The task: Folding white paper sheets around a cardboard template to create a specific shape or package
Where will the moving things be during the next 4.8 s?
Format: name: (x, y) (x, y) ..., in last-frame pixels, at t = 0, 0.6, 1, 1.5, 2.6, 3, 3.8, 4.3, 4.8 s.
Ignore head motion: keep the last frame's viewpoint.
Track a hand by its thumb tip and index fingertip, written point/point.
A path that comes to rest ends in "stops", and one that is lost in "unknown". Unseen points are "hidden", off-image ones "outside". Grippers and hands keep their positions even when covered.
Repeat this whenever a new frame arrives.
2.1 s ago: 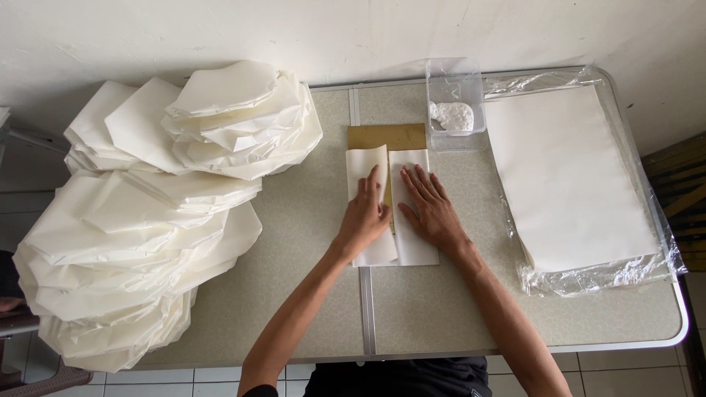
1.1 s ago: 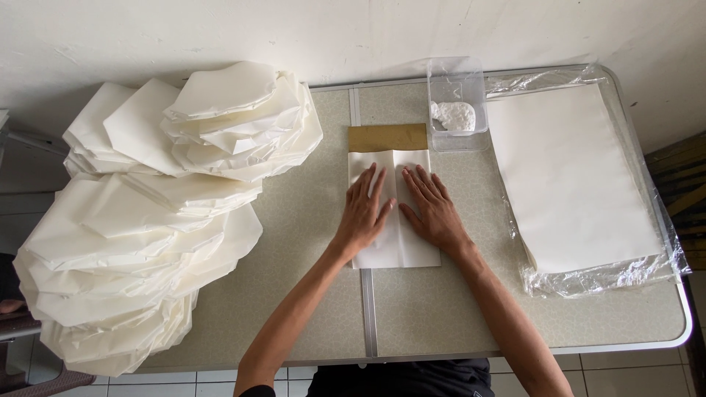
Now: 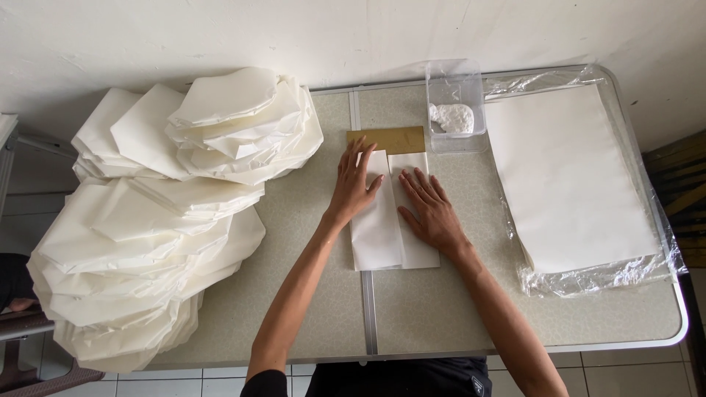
left hand: (381, 177)/(375, 143) (388, 193)/(380, 157) (385, 192)/(386, 160) (386, 195)/(390, 167) (388, 227)/(386, 197) (397, 253)/(393, 205) (397, 258)/(393, 204) (397, 222)/(391, 192) (393, 196)/(385, 164)
right hand: (398, 207)/(398, 175) (398, 209)/(399, 177) (398, 208)/(398, 176) (398, 208)/(398, 176) (396, 256)/(389, 189) (396, 260)/(387, 192) (399, 263)/(386, 191) (399, 245)/(400, 176) (403, 212)/(404, 178)

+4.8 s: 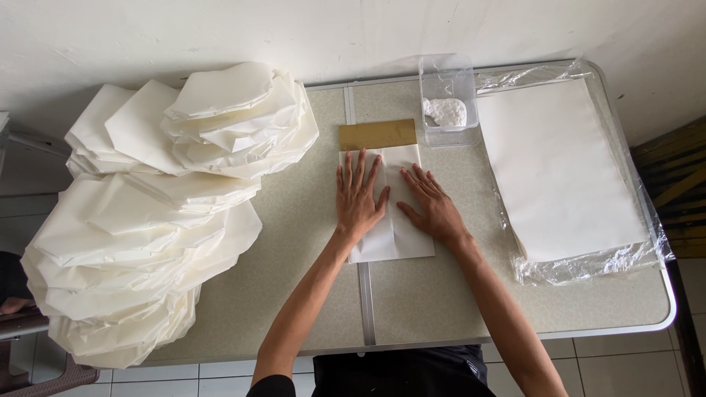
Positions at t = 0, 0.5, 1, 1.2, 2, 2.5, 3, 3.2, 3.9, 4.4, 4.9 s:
left hand: (388, 189)/(380, 158) (382, 213)/(386, 207) (364, 221)/(366, 220) (376, 243)/(365, 224) (382, 255)/(372, 226) (397, 254)/(376, 223) (391, 250)/(381, 222) (381, 269)/(381, 223) (380, 250)/(379, 222) (390, 221)/(376, 212) (394, 200)/(396, 196)
right hand: (398, 205)/(399, 171) (409, 196)/(403, 168) (397, 224)/(390, 191) (399, 266)/(395, 207) (404, 257)/(402, 203) (403, 253)/(401, 203) (404, 259)/(396, 206) (405, 252)/(392, 206) (408, 242)/(389, 195) (399, 218)/(402, 179) (401, 214)/(404, 177)

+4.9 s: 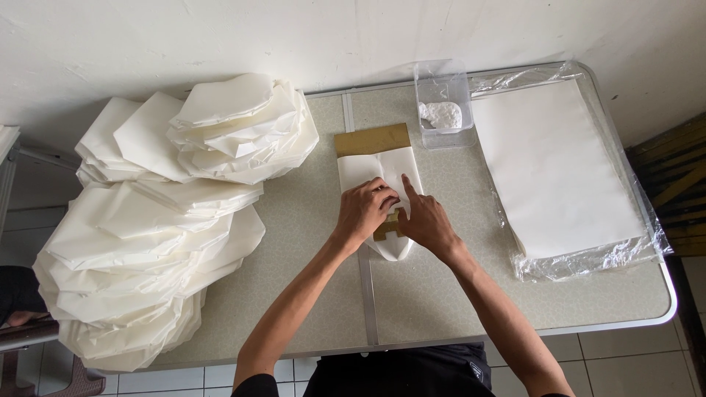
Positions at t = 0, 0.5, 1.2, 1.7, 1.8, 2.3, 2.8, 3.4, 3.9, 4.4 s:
left hand: (394, 201)/(396, 197) (364, 230)/(369, 208) (368, 220)/(364, 215) (374, 218)/(369, 199) (375, 218)/(370, 195) (378, 216)/(372, 173) (379, 217)/(387, 182) (379, 216)/(384, 187) (380, 217)/(387, 186) (379, 218)/(387, 166)
right hand: (401, 214)/(403, 178) (396, 213)/(402, 176) (421, 216)/(417, 187) (421, 210)/(424, 176) (420, 210)/(421, 177) (412, 203)/(419, 170) (383, 186)/(424, 145) (411, 208)/(432, 162) (406, 233)/(427, 185) (402, 246)/(415, 198)

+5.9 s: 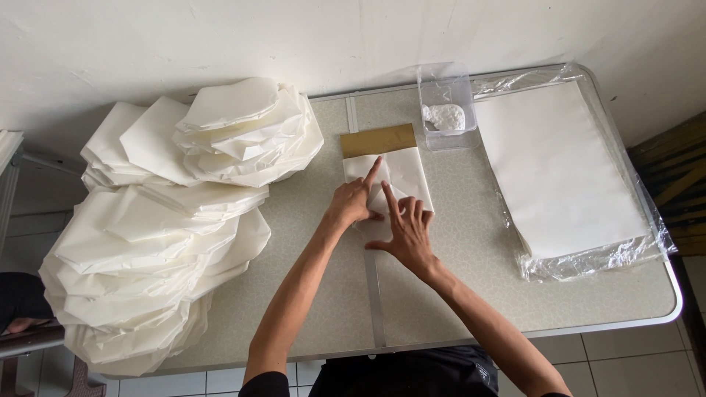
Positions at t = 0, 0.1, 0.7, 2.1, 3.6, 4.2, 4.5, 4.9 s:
left hand: (382, 223)/(381, 160) (382, 223)/(380, 159) (372, 220)/(378, 155) (362, 230)/(373, 164) (369, 206)/(374, 191) (372, 204)/(374, 202) (376, 209)/(376, 206) (379, 210)/(378, 199)
right hand: (366, 251)/(385, 185) (371, 258)/(392, 189) (368, 207)/(394, 159) (381, 183)/(407, 142) (404, 205)/(403, 192) (404, 201)/(404, 195) (407, 203)/(405, 199) (402, 208)/(404, 193)

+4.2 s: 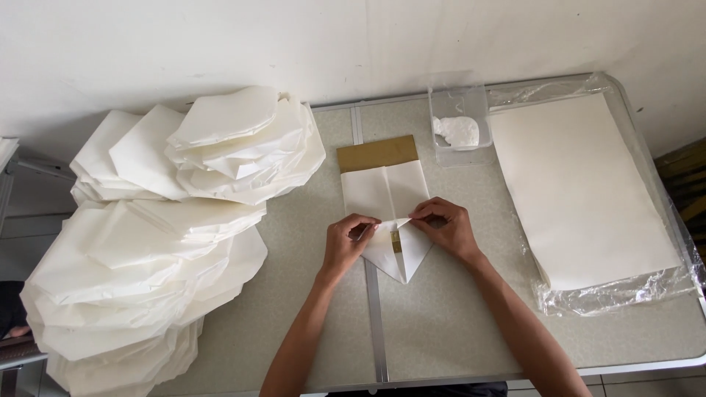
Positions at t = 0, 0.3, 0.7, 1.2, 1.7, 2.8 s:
left hand: (376, 225)/(378, 222) (381, 232)/(381, 227) (384, 232)/(383, 220) (386, 230)/(384, 225) (412, 271)/(407, 265) (402, 255)/(400, 253)

